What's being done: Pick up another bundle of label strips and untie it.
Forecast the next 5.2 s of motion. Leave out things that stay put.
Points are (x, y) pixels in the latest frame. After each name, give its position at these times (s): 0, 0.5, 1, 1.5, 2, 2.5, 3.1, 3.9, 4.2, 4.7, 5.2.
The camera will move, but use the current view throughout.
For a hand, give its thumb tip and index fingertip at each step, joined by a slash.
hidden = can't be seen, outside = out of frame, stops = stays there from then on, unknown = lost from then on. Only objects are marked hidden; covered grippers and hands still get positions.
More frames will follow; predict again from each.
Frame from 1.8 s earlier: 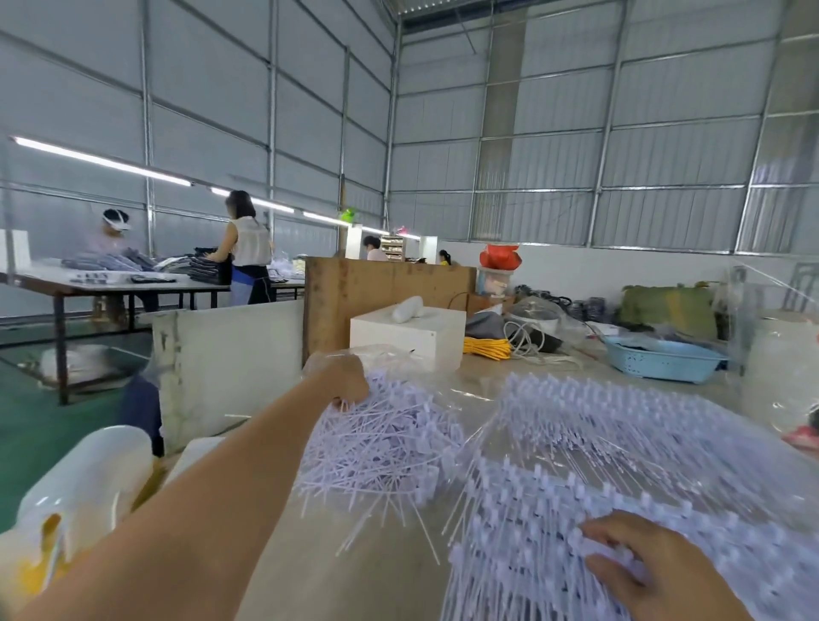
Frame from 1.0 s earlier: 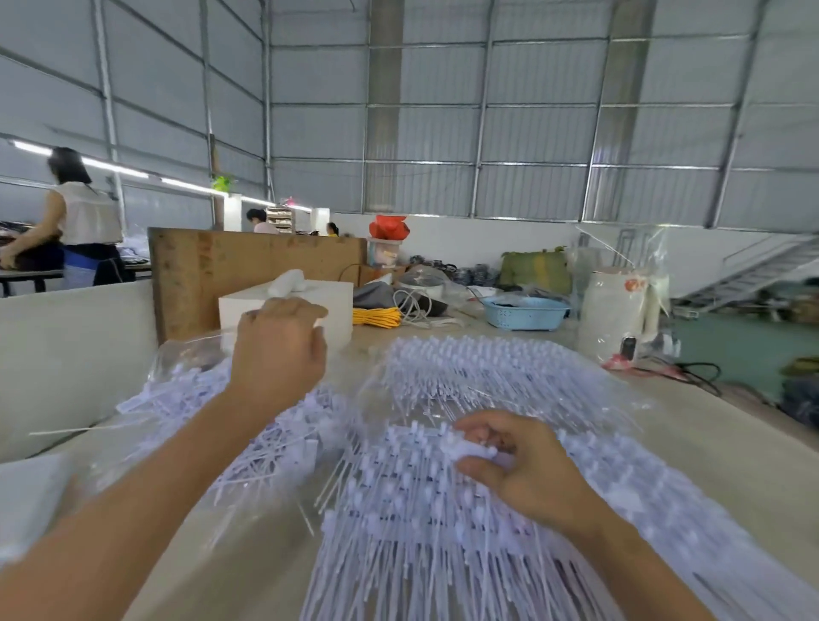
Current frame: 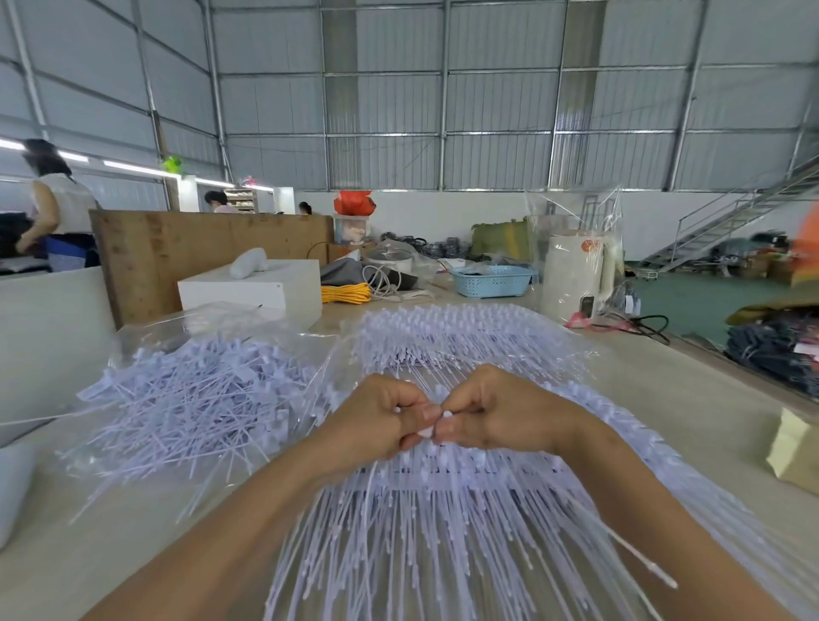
white plastic label tie strip: (438, 423) (436, 399) (439, 389) (441, 402) (492, 397) (454, 341) (431, 387) (439, 401) (422, 405) (402, 406) (419, 404)
left hand: (441, 409)/(430, 439) (420, 359)/(441, 391) (425, 369)/(426, 402) (420, 383)/(425, 413) (423, 386)/(415, 422) (422, 376)/(436, 376) (417, 378)/(411, 385) (429, 381)/(420, 418) (427, 387)/(422, 423) (423, 386)/(433, 391) (427, 364)/(445, 396)
right hand: (430, 430)/(440, 448) (435, 405)/(410, 389) (411, 405)/(413, 358) (415, 408)/(418, 419) (458, 410)/(455, 414) (477, 289)/(448, 284) (478, 383)/(456, 364) (424, 409)/(419, 408) (428, 403)/(420, 407) (555, 297)/(536, 287) (411, 413)/(406, 354)

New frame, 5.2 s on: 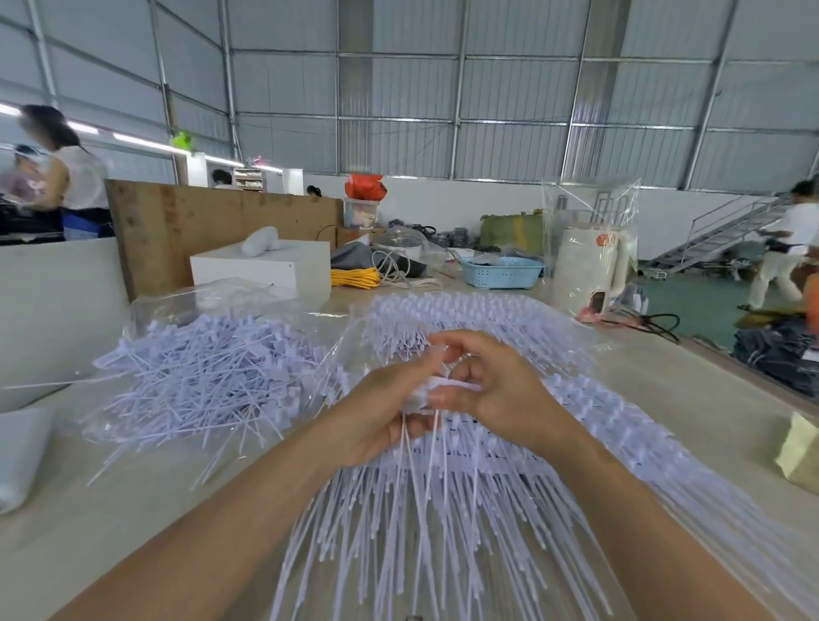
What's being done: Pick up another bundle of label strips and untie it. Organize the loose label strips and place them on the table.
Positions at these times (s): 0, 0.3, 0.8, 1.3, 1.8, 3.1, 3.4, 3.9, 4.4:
white plastic label tie strip: (435, 388) (438, 377) (437, 377) (439, 382) (412, 378) (468, 363) (523, 340) (370, 233) (161, 334)
left hand: (445, 349)/(461, 382) (451, 352)/(455, 371) (443, 342)/(451, 373) (448, 342)/(454, 382) (423, 331)/(420, 362) (488, 314)/(427, 301) (521, 405)/(507, 382) (340, 275)/(368, 287) (129, 354)/(136, 354)
right hand: (426, 397)/(423, 339) (432, 390)/(443, 365) (433, 379)/(449, 400) (440, 373)/(443, 390) (714, 257)/(698, 275) (447, 353)/(452, 349) (506, 321)/(512, 320) (508, 313)/(505, 313) (472, 366)/(478, 349)

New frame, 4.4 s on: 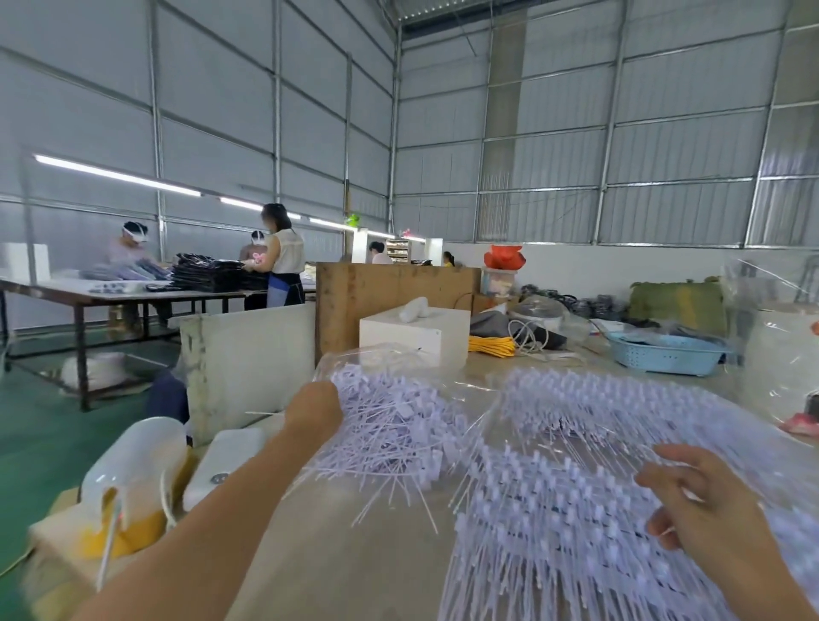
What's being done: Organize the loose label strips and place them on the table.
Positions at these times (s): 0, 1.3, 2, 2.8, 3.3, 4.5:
white plastic label tie strip: hidden hidden (613, 535) (589, 494) (602, 414) (701, 528)
left hand: (321, 399)/(324, 400) (584, 546)/(573, 522) (540, 515)/(545, 513) (503, 452)/(499, 457) (519, 376)/(524, 381) (597, 474)/(592, 469)
right hand: (640, 469)/(647, 451) (680, 519)/(673, 522) (676, 528)/(677, 545) (646, 530)/(644, 546) (679, 467)/(662, 461) (587, 488)/(601, 511)

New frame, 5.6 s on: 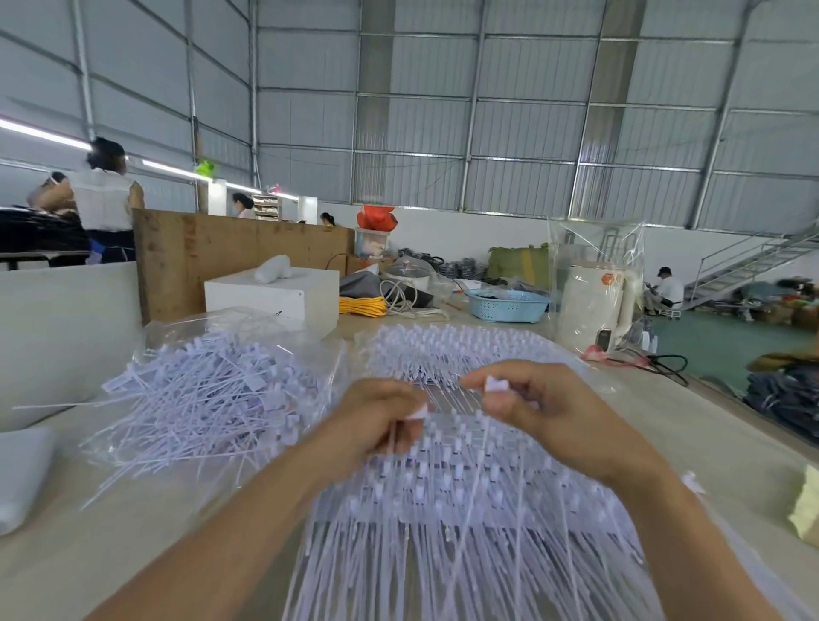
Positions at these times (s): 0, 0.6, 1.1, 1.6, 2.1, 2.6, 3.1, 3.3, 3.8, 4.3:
white plastic label tie strip: (537, 407) (512, 436) (530, 413) hidden hidden hidden hidden (546, 440) (567, 452) (555, 452)
left hand: (424, 400)/(426, 410) (462, 394)/(460, 433) (434, 373)/(449, 420) unknown
right hand: (473, 399)/(457, 391) (439, 428)/(445, 378) (483, 413)/(485, 403) unknown

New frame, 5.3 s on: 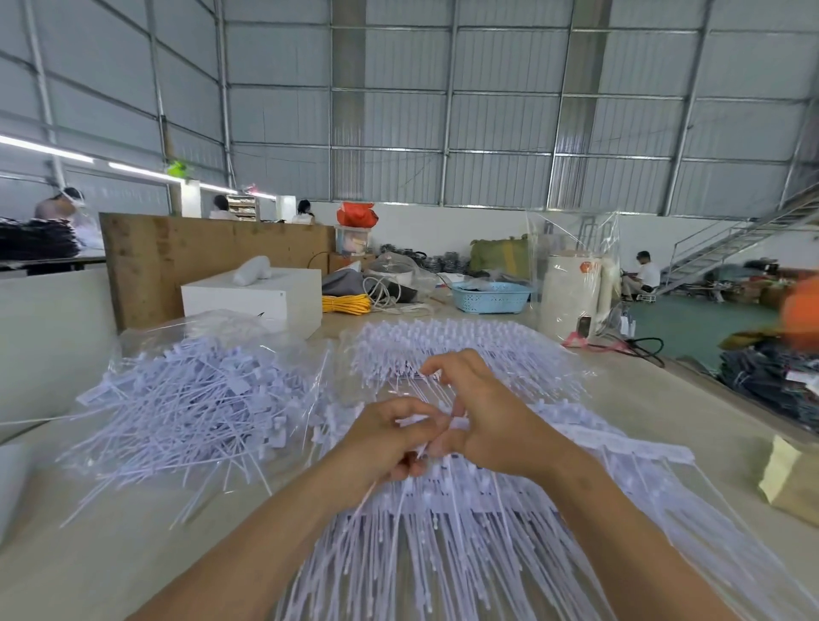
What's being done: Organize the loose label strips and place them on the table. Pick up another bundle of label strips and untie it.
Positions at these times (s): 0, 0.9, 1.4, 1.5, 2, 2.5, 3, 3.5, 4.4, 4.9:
white plastic label tie strip: (563, 435) (558, 434) (517, 429) (516, 430) (511, 431) (505, 429) (499, 439) (487, 422) (734, 254) (438, 419)
bunch of loose white label ties: (399, 448) (401, 444) (408, 444) (412, 438) (418, 430) (419, 437) (427, 444) (418, 442) (387, 442) (379, 437)
left hand: (453, 407)/(449, 420) (450, 404)/(428, 441) (443, 400)/(455, 422) (421, 363)/(458, 424) (473, 404)/(471, 436) (462, 398)/(462, 451) (469, 414)/(472, 458) (450, 375)/(468, 420) (397, 390)/(410, 409) (399, 356)/(417, 409)
right hand: (420, 443)/(414, 375) (442, 441)/(450, 450) (436, 423)/(426, 422) (436, 422)/(428, 396) (444, 434)/(421, 387) (443, 428)/(437, 436) (454, 440)/(449, 447) (443, 417)/(453, 443) (531, 222)/(521, 253) (396, 424)/(381, 351)

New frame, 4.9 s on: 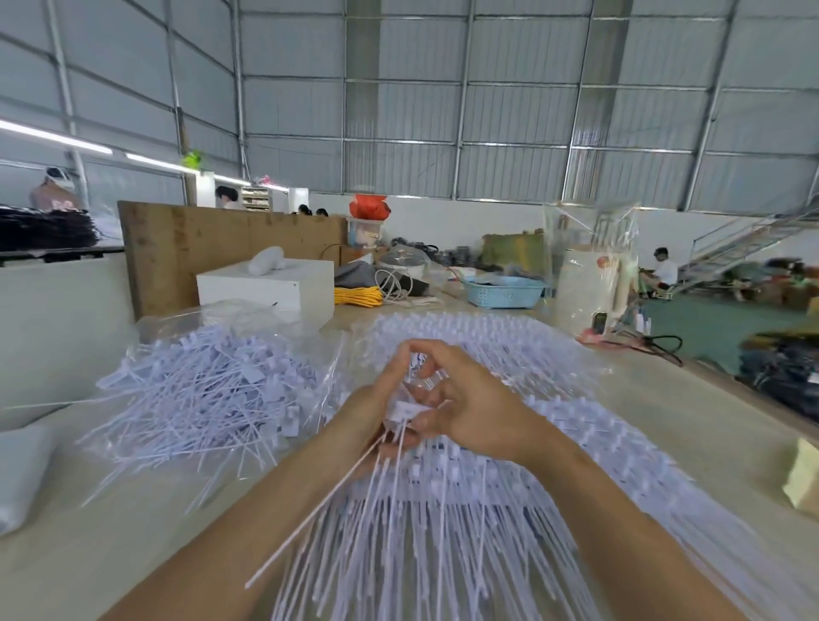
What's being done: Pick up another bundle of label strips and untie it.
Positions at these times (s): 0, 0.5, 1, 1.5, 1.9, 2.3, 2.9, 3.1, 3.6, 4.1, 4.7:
white plastic label tie strip: (454, 412) (485, 413) (465, 414) (516, 383) (463, 404) (463, 412) (492, 414) (479, 417) (475, 427) stops
bunch of loose white label ties: (394, 429) (394, 418) (394, 429) (378, 401) (404, 423) (409, 425) (374, 368) (268, 304) (206, 349) hidden hidden
left hand: (415, 347)/(433, 401) (435, 365)/(433, 394) (436, 377)/(428, 416) (412, 347)/(410, 360) (442, 364)/(454, 399) (454, 383)/(447, 403) (420, 310)/(401, 339) (251, 217)/(271, 265) (207, 373)/(213, 366) (232, 346)/(225, 332) (251, 353)/(219, 332)
right hand: (411, 416)/(396, 342) (420, 404)/(421, 400) (424, 413)/(419, 422) (475, 365)/(491, 395) (448, 419)/(434, 389) (433, 411)/(433, 393) (464, 414)/(487, 434) (453, 416)/(470, 438) (448, 431)/(475, 445) (451, 431)/(481, 443) (458, 424)/(452, 437)

